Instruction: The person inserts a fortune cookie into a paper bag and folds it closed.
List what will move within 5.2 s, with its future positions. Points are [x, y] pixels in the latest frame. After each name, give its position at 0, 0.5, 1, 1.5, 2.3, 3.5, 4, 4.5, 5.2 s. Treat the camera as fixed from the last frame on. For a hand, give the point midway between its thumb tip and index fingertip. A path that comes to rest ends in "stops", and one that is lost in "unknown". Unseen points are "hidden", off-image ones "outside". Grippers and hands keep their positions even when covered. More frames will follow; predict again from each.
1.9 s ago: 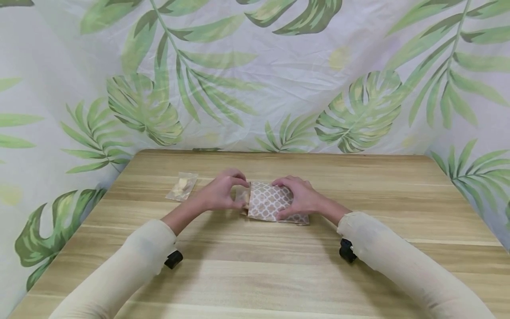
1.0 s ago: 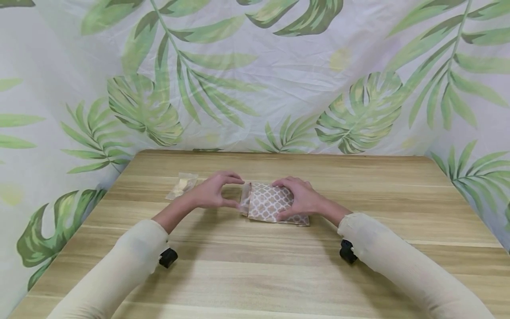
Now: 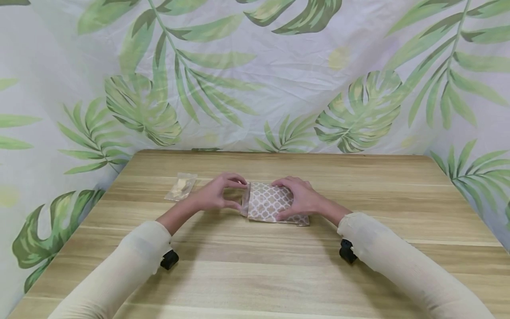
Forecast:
left hand: [236, 198] [240, 199] [239, 198] [241, 198] [224, 194] [182, 186] [184, 191] stops

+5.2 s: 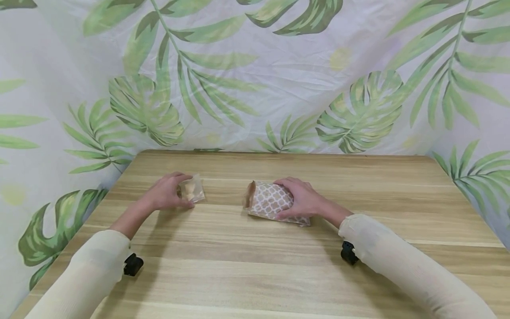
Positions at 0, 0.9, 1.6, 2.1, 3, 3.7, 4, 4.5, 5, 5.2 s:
fortune cookie in clear wrapper: [190, 190] [202, 191] [212, 192] [222, 191] [236, 190] [241, 196] stops
left hand: [185, 190] [195, 192] [204, 192] [213, 191] [228, 190] [231, 197] [230, 199] [232, 200] stops

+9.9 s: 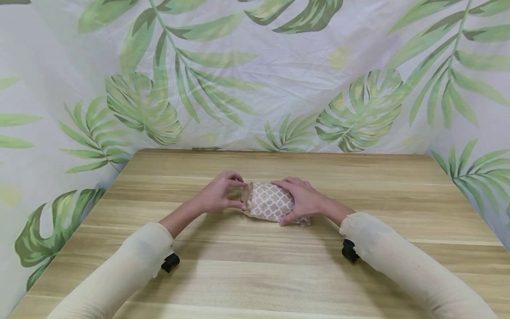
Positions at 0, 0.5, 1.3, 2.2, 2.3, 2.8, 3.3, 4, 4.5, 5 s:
patterned brown paper bag: [278, 202] [279, 202] [277, 204] [275, 208] [275, 209] [272, 208] [271, 199] [270, 184] stops
left hand: [238, 197] [243, 197] [233, 189] [231, 192] [232, 192] [241, 190] [249, 181] [253, 178] [251, 176] [251, 181]
right hand: [266, 202] [266, 201] [269, 195] [273, 194] [273, 194] [273, 190] [272, 181] stops

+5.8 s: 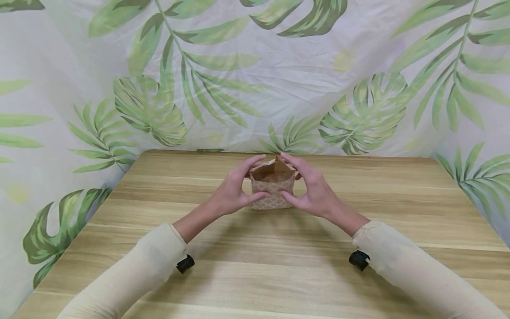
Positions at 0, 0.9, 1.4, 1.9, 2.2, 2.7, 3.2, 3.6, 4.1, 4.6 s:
patterned brown paper bag: [273, 186] [274, 190] [273, 192] [274, 196] [274, 201] [274, 203] [272, 205] [271, 207] [271, 205] [272, 201]
right hand: [271, 174] [270, 171] [269, 169] [270, 169] [273, 169] [281, 176] [282, 183] [278, 187] [276, 181] [278, 180]

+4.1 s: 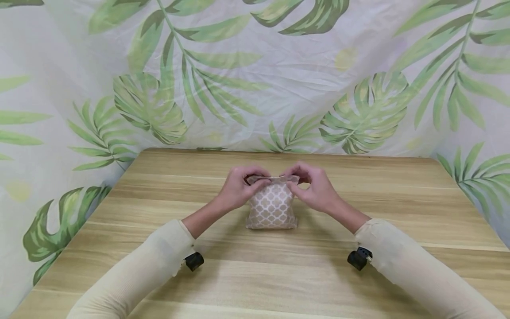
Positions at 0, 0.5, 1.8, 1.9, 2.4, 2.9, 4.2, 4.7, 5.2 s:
patterned brown paper bag: [272, 204] [272, 200] [271, 201] [270, 200] [271, 200] [277, 204] [282, 205] [281, 205] [282, 209]
left hand: [262, 180] [256, 179] [273, 176] [275, 177] [279, 175] [272, 177] [257, 179] stops
right hand: [277, 180] [278, 180] [280, 178] [280, 178] [282, 177] [287, 178] [292, 180] stops

